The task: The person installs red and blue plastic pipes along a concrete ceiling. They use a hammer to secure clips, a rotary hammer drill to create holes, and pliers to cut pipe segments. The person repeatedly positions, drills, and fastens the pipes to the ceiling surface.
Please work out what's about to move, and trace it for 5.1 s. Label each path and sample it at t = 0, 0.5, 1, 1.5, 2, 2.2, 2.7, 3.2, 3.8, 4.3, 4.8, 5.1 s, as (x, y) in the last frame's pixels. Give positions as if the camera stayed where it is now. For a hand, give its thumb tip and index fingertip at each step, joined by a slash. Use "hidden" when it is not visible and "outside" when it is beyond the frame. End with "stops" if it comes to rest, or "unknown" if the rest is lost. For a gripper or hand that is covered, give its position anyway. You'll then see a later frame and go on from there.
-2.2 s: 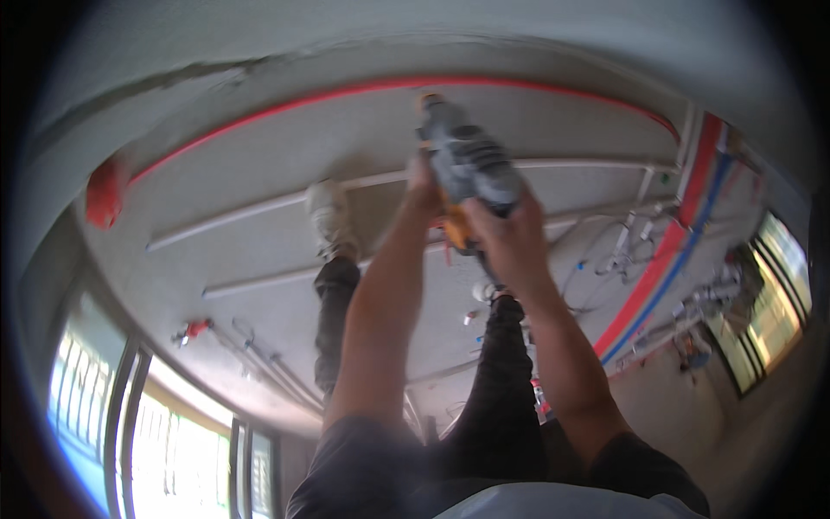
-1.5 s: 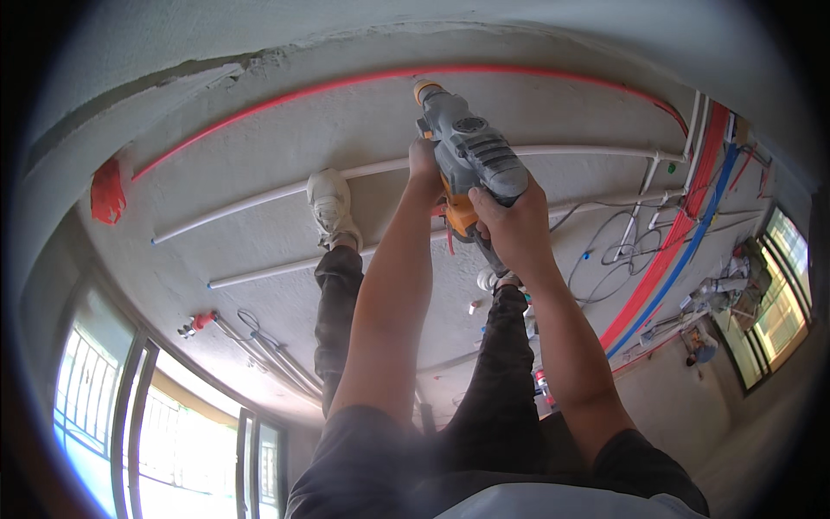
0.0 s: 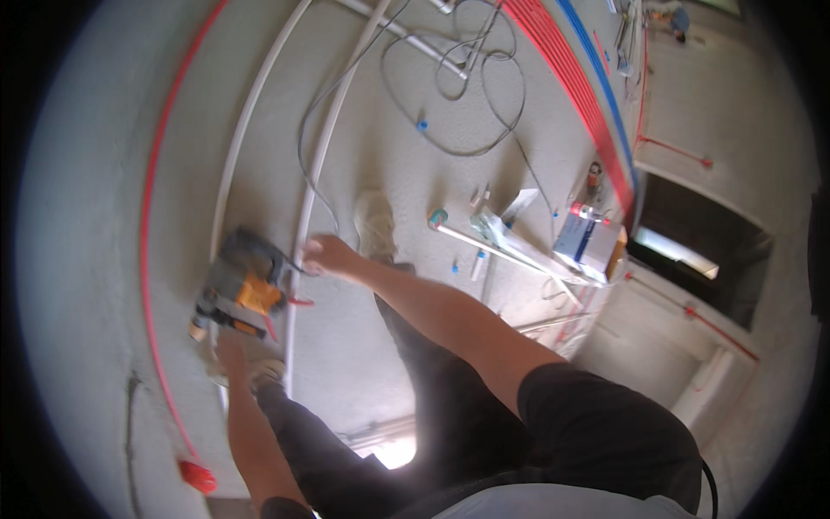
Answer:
yellow extension cord socket: hidden hidden hidden hidden hidden hidden outside outside (480, 23) (517, 57) (612, 2) (617, 14)
grey power cord with white plug: hidden outside outside outside outside outside outside outside (633, 39) (668, 54) (649, 24) (656, 27)
left hand: (237, 339)/(233, 336) (217, 362)/(210, 365) (370, 27)/(356, 33) outside (479, 9)/(471, 9) (502, 4)/(500, 5) outside outside (683, 118)/(671, 95) (678, 156)/(675, 119) (633, 75)/(613, 48) (643, 58)/(623, 40)
right hand: (307, 263)/(305, 258) (479, 155)/(477, 153) (557, 90)/(556, 92) outside outside outside outside (630, 67)/(605, 35) (504, 24)/(495, 74) (505, 64)/(502, 64) (627, 18)/outside (628, 29)/outside

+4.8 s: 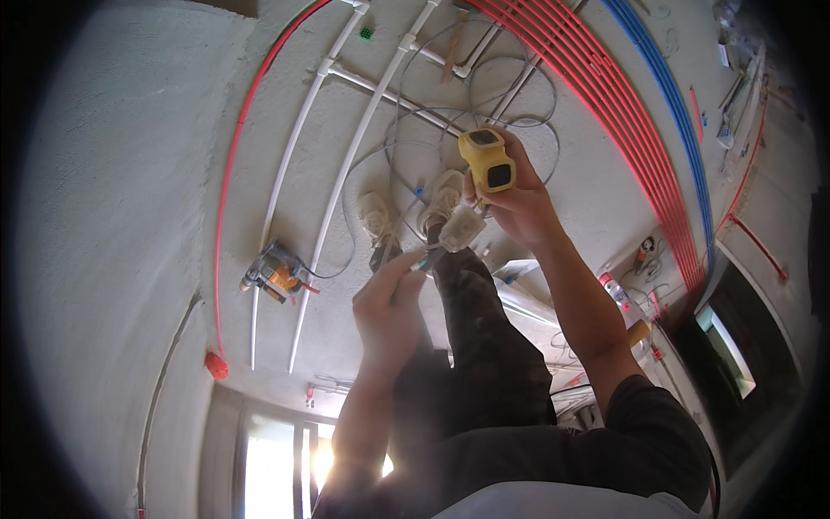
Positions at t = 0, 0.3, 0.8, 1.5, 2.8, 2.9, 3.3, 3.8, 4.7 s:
grey and orange rotary hammer drill: (276, 271) (276, 271) (276, 271) (276, 271) (277, 273) (275, 280) (279, 292) (247, 312) (220, 299)
yellow extension cord socket: (486, 160) (472, 185) (476, 231) (480, 264) hidden hidden hidden hidden hidden
grey power cord with white plug: (462, 228) (441, 248) (439, 270) (452, 281) hidden hidden hidden hidden hidden
left hand: (415, 284)/(408, 253) (419, 277)/(411, 251) (429, 283)/(417, 250) (450, 296)/(441, 274) (267, 280)/(274, 281) (272, 286)/(278, 286) (264, 287)/(264, 279) (252, 291)/(256, 281) (231, 274)/(231, 272)
right hand: (479, 196)/(482, 124) (458, 220)/(478, 145) (500, 235)/(468, 196) (484, 265)/(447, 248) (290, 264)/(289, 253) (293, 276)/(291, 261) (313, 312)/(315, 294) (244, 345)/(245, 331) (212, 325)/(213, 316)

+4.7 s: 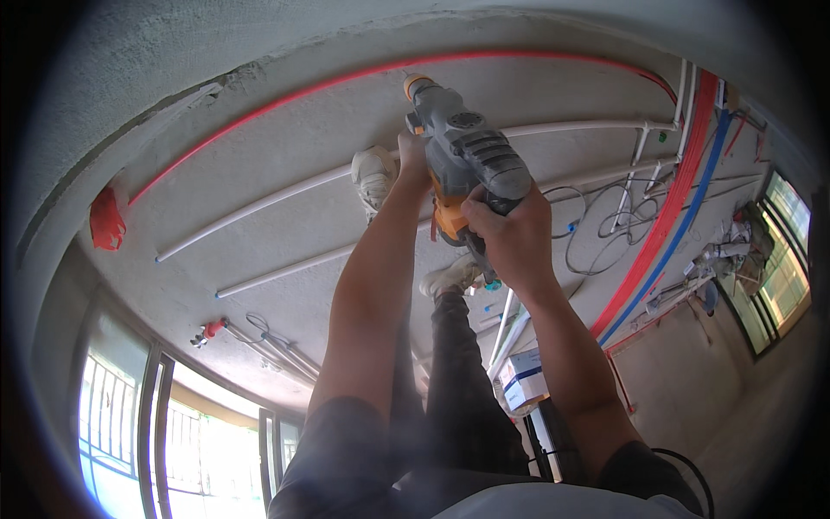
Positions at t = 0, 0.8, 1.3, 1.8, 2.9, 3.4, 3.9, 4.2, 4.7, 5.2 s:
grey and orange rotary hammer drill: (464, 158) (445, 142) (448, 146) (450, 144) (434, 108) (416, 103) (412, 102) (406, 99) (424, 100) (608, 203)
left hand: (440, 125)/(442, 123) (437, 118)/(441, 117) (432, 117)/(435, 118) (437, 115)/(439, 116) (428, 86)/(436, 83) (419, 98)/(426, 95) (414, 103)/(422, 98) (416, 108)/(423, 103) (418, 127)/(425, 120) (461, 160)/(473, 148)
right hand: (473, 204)/(482, 187) (466, 182)/(474, 171) (456, 185)/(469, 168) (458, 177)/(470, 165) (422, 120)/(421, 104) (393, 117)/(412, 108) (389, 116)/(402, 98) (383, 107)/(400, 106) (380, 106)/(394, 105) (566, 243)/(556, 208)

